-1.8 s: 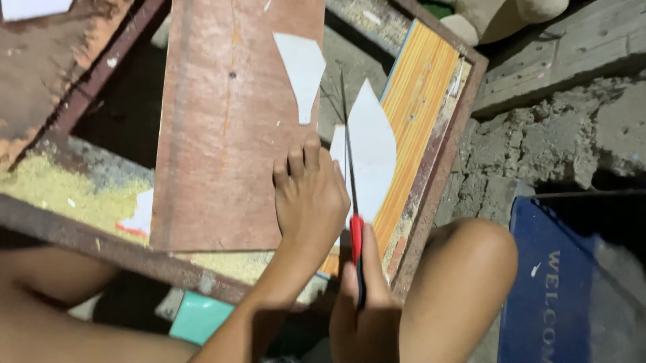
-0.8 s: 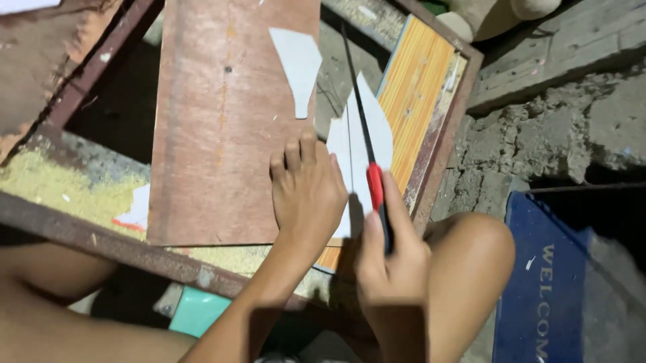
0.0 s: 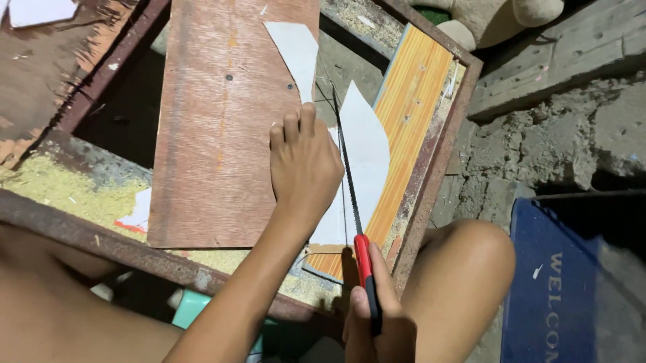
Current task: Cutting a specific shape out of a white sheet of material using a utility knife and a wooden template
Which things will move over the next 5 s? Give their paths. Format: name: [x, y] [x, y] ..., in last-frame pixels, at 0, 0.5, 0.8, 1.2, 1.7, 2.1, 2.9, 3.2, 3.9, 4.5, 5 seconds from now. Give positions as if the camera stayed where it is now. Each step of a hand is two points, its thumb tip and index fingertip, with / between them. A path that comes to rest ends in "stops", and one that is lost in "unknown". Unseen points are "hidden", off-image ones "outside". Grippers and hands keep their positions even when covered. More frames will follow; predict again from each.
hand saw with red and black handle: [359, 232] [361, 224] [359, 206] [355, 207] [358, 205] [372, 203] [383, 213] [381, 211] [380, 212] [368, 203] [365, 202]
rectangular brown plywood board: [234, 119] [234, 119] [234, 119] [234, 119] [245, 108] [248, 112] [251, 108] [251, 108] [263, 108] stops
large leaf-shaped white sheet: [355, 169] [361, 176] [364, 173] [363, 172] [363, 172] [363, 172] [363, 172] [371, 173] [375, 175] [362, 176] [354, 176]
left hand: [326, 137]/[320, 135] [329, 146]/[319, 141] [330, 146]/[322, 142] [331, 152]/[322, 145] [230, 150]/[149, 100] [245, 156]/[170, 91] [329, 194]/[328, 151] [338, 158]/[330, 150] [222, 94]/[192, 82] [226, 101]/[190, 87] [233, 100]/[193, 89]
right hand: [359, 289]/[371, 238] [366, 275]/[373, 232] [363, 254]/[372, 214] [359, 252]/[366, 234] [359, 253]/[368, 236] [373, 249]/[378, 235] [370, 255]/[396, 253] [345, 261]/[401, 230] [355, 255]/[405, 226] [331, 251]/[383, 220] [318, 253]/[370, 215]

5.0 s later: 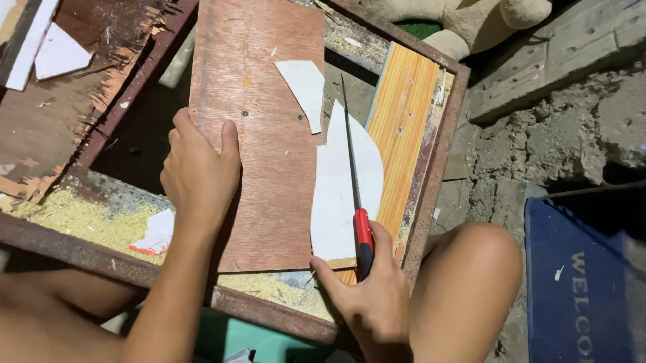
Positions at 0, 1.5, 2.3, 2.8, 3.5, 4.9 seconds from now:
hand saw with red and black handle: [359, 210] [352, 268] [355, 253] [343, 203] [400, 201] [345, 276]
left hand: [228, 124]/[192, 116] [323, 169]/[325, 153] [322, 171]/[325, 153] [323, 174]/[316, 135] [324, 175]/[314, 137] [325, 174]/[318, 133]
right hand: [317, 261]/[366, 222] [356, 324]/[362, 282] [363, 306]/[358, 256] [343, 246]/[349, 205] [390, 239]/[405, 220] [352, 338]/[370, 295]

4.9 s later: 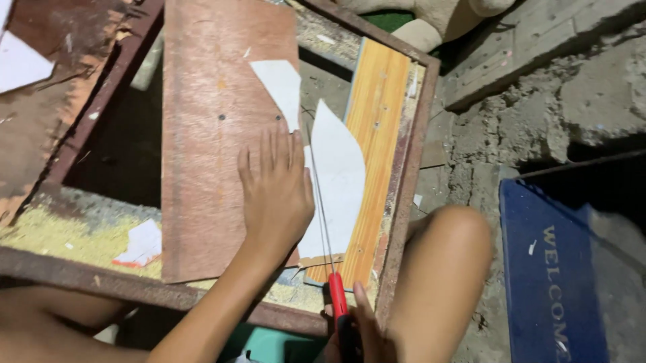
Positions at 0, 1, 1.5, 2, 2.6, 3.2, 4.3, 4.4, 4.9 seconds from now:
hand saw with red and black handle: [333, 270] [346, 274] [335, 252] [333, 234] [331, 209] [332, 211] [343, 209] [342, 222] [345, 241]
left hand: [307, 173]/[297, 132] [308, 173]/[311, 152] stops
right hand: [342, 329]/[357, 287] [345, 354]/[358, 296] [340, 320]/[352, 272] unknown

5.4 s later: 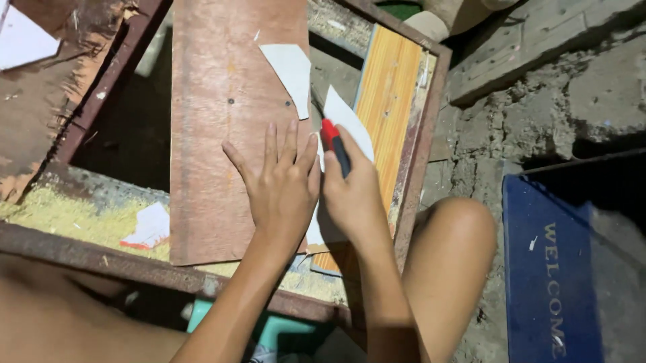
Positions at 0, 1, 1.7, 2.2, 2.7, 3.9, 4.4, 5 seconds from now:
hand saw with red and black handle: [329, 133] [363, 245] [343, 186] [328, 128] [379, 177] [384, 244] [359, 234] [355, 196]
large leaf-shaped white sheet: [344, 156] [342, 170] [339, 164] [342, 152] [337, 147] [335, 138] stops
left hand: [316, 163]/[317, 139] [318, 161]/[318, 140] [316, 159]/[315, 136] [321, 167]/[318, 134] [311, 145]/[308, 112] [307, 132]/[308, 104] stops
right hand: [332, 155]/[329, 127] [380, 307]/[374, 259] [351, 225]/[352, 189] [336, 155]/[339, 128] [391, 235]/[399, 190] [406, 299]/[386, 254] [381, 293]/[372, 247] [375, 248]/[365, 208]

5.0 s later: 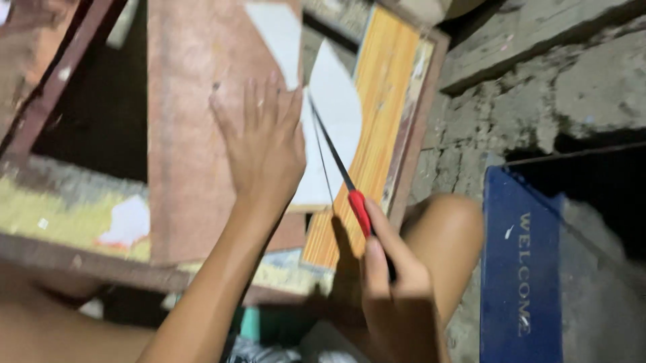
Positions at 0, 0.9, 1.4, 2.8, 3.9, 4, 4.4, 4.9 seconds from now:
hand saw with red and black handle: [353, 192] [312, 100] [331, 111] [355, 210] [374, 208] [371, 228] [371, 250] [360, 209]
large leaf-shaped white sheet: [330, 127] [328, 102] [329, 108] [335, 122] [330, 121] stops
right hand: [374, 247]/[363, 203] [319, 115]/[319, 90] [336, 144]/[337, 109] [379, 262]/[365, 215] [391, 265]/[387, 216] [391, 287]/[383, 242] [393, 307]/[384, 258] [381, 256]/[371, 211]

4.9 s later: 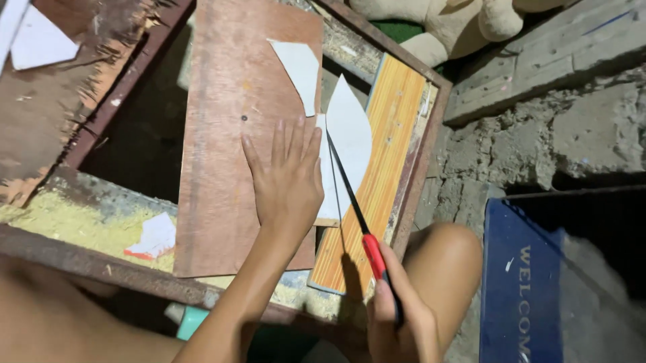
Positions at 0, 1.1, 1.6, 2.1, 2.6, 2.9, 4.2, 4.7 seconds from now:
hand saw with red and black handle: [367, 236] [337, 122] [394, 246] [387, 279] [365, 220] [336, 161] [373, 165] [405, 275]
large leaf-shaped white sheet: [343, 151] [353, 128] [346, 153] [349, 152] [348, 152] [349, 142] [342, 146] [343, 149]
right hand: [384, 280]/[377, 238] [340, 135]/[342, 116] [416, 301]/[421, 253] [406, 358]/[401, 289] [378, 257]/[370, 215] [342, 179]/[334, 157] [389, 199]/[384, 167] [433, 334]/[419, 288]

